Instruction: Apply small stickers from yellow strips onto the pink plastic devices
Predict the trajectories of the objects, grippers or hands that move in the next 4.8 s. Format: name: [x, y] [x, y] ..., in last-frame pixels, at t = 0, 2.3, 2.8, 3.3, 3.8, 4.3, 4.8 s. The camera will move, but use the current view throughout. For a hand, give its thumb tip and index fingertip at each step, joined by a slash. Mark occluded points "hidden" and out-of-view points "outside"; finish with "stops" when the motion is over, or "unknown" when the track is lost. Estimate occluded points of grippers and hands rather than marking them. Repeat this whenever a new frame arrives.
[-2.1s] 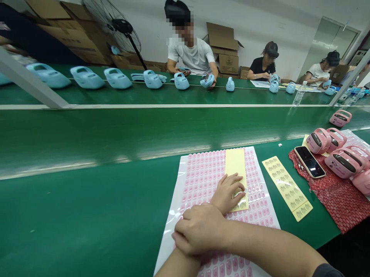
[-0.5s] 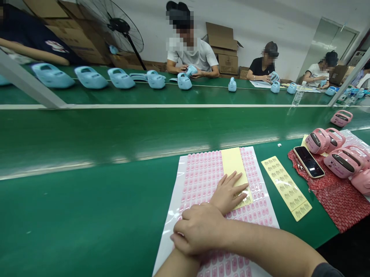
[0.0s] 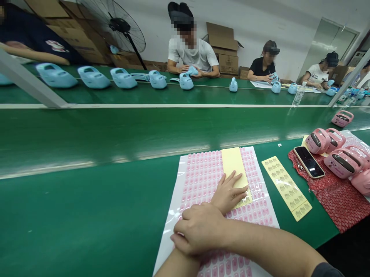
left hand: [245, 194]/[249, 189] [235, 188]/[242, 184] [238, 191]/[246, 191] [241, 194]/[248, 188] [240, 194]/[248, 190] stops

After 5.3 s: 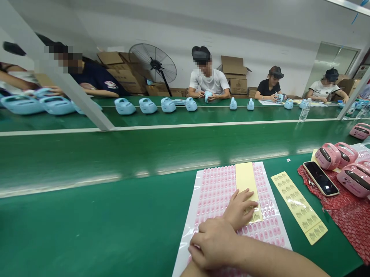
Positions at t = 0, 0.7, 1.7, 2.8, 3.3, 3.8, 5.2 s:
left hand: [251, 211]/[258, 208] [251, 211]/[256, 208] [250, 210]/[256, 196] [258, 222]/[257, 196] [255, 211]/[254, 199] [256, 208]/[253, 201] [255, 208]/[252, 206]

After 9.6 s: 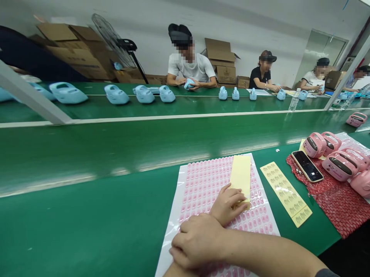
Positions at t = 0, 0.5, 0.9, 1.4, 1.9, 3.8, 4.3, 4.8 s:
mostly empty yellow sticker strip: [240, 181] [242, 182] [243, 183] [242, 184] [239, 179] hidden [244, 172] [245, 174]
left hand: [245, 204]/[245, 202] [247, 212]/[245, 203] [246, 210]/[245, 205] [246, 212]/[245, 208] [244, 201]/[243, 197] unknown

